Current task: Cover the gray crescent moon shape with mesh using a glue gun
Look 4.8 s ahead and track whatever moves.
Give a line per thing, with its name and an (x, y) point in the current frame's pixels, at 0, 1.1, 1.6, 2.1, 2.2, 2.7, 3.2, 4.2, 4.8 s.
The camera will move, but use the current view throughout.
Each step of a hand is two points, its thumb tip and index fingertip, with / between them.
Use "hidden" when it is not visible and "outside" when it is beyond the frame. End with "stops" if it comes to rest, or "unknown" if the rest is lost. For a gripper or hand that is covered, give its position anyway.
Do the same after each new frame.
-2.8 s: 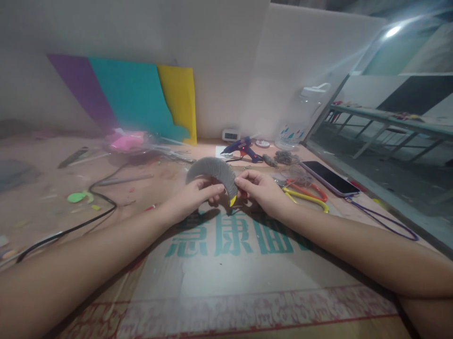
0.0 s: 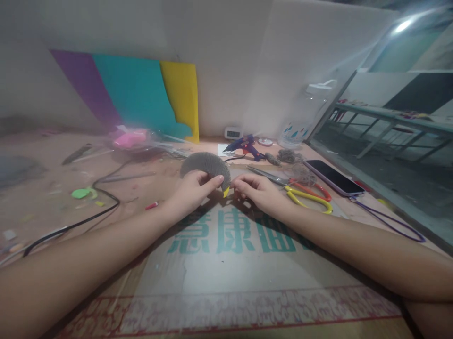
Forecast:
gray crescent moon shape: (207, 162) (200, 161) (201, 161) (198, 159) stops
blue hot glue gun: (241, 143) (241, 143) (244, 141) (254, 159) (255, 166) (254, 181) (250, 183) stops
left hand: (225, 177)/(216, 193) (217, 173)/(213, 187) (217, 173)/(213, 187) (215, 171)/(213, 185) stops
right hand: (232, 183)/(232, 191) (253, 153)/(254, 145) (249, 153)/(250, 149) (253, 172)/(250, 173) (252, 178)/(251, 180) (251, 188)/(255, 191) (246, 191)/(256, 191) (243, 193)/(256, 193) (243, 193)/(252, 191)

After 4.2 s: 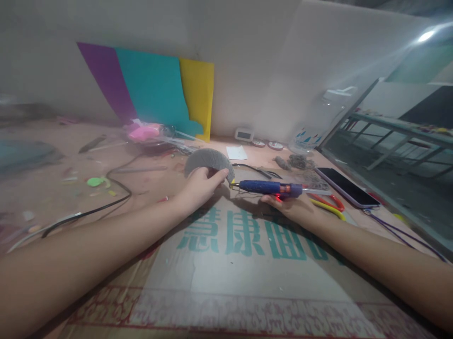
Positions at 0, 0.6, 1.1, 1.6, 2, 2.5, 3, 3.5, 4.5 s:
blue hot glue gun: (268, 187) (269, 188) (270, 185) (270, 184) (271, 183) (270, 182) (288, 144) (253, 145) (252, 145)
right hand: (256, 196)/(268, 196) (255, 195)/(264, 195) (257, 192)/(269, 193) (261, 191)/(265, 191) (264, 190)/(268, 190) (261, 188)/(263, 189) (284, 151)/(273, 164) (254, 149)/(254, 152) (226, 203)/(225, 208)

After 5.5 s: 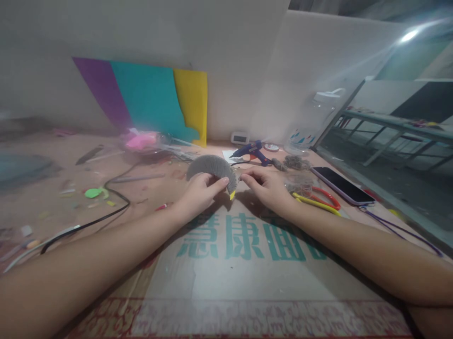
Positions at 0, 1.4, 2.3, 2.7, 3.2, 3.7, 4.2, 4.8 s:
gray crescent moon shape: (212, 165) (215, 167) (218, 162) (220, 160) (220, 161) (219, 162) (220, 165) (227, 162)
left hand: (229, 178)/(224, 194) (230, 182)/(223, 197) (234, 182)/(222, 189) (231, 195)/(235, 183) (231, 191)/(233, 184) (228, 177)/(233, 185) (233, 182)/(233, 189) (228, 180)/(230, 185)
right hand: (242, 176)/(240, 182) (234, 188)/(239, 195) (236, 185)/(243, 192) (237, 186)/(240, 191) (235, 188)/(239, 194) (235, 187)/(239, 193) (237, 183)/(244, 192) (241, 179)/(246, 188)

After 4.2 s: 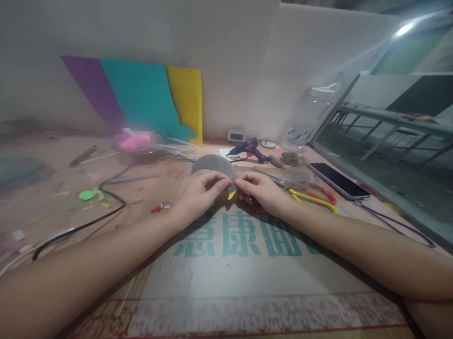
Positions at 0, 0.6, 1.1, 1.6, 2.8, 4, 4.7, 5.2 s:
left hand: (228, 180)/(229, 187) (224, 178)/(226, 183) (225, 177)/(220, 189) (227, 178)/(220, 190) (221, 174)/(217, 186) (222, 175)/(217, 188) (223, 175)/(217, 188) (228, 182)/(220, 191)
right hand: (233, 180)/(241, 190) (236, 177)/(242, 185) (233, 184)/(233, 186) (231, 188)/(235, 191) (245, 179)/(242, 173) (244, 180)/(241, 175) (247, 181)/(240, 175) (234, 182)/(235, 186)

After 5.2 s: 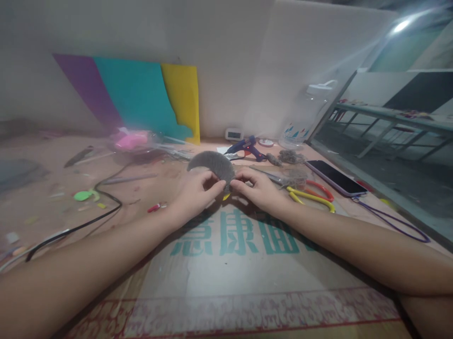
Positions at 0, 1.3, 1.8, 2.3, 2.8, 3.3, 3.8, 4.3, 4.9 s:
gray crescent moon shape: (213, 161) (209, 162) (204, 158) (204, 158) (203, 158) (204, 158) (205, 159) (206, 159) (211, 162)
left hand: (225, 180)/(217, 189) (225, 177)/(218, 193) (217, 171)/(212, 186) (218, 171)/(211, 186) (217, 172)/(210, 185) (218, 172)/(211, 186) (219, 172)/(212, 186) (220, 174)/(214, 187) (224, 178)/(215, 194)
right hand: (231, 180)/(232, 184) (241, 168)/(237, 170) (229, 184)/(227, 173) (243, 170)/(234, 168) (247, 177)/(237, 170) (246, 178)/(238, 171) (247, 182)/(240, 175) (239, 175)/(233, 174) (230, 183)/(233, 188)

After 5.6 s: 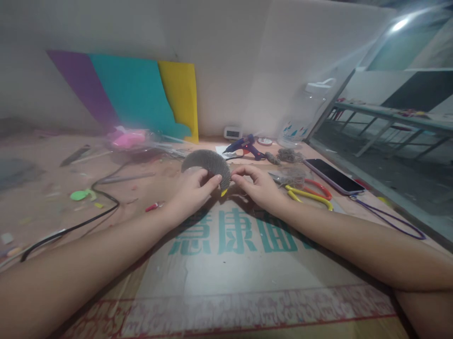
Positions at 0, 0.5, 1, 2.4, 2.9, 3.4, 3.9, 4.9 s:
gray crescent moon shape: (207, 160) (210, 158) (206, 170) (202, 158) stops
blue hot glue gun: (240, 143) (240, 143) (240, 143) (240, 143) (240, 143) (246, 136) (258, 158) (256, 182)
left hand: (220, 175)/(212, 189) (223, 176)/(216, 188) (230, 186)/(230, 175) (220, 172)/(215, 181) (220, 173)/(214, 185) (221, 173)/(215, 184) (219, 170)/(212, 184) (218, 170)/(212, 185)
right hand: (233, 177)/(232, 179) (230, 181)/(232, 185) (231, 183)/(232, 184) (247, 159)/(250, 165) (250, 157)/(252, 149) (249, 150)/(250, 145) (254, 173)/(254, 174) (252, 191)/(256, 191)

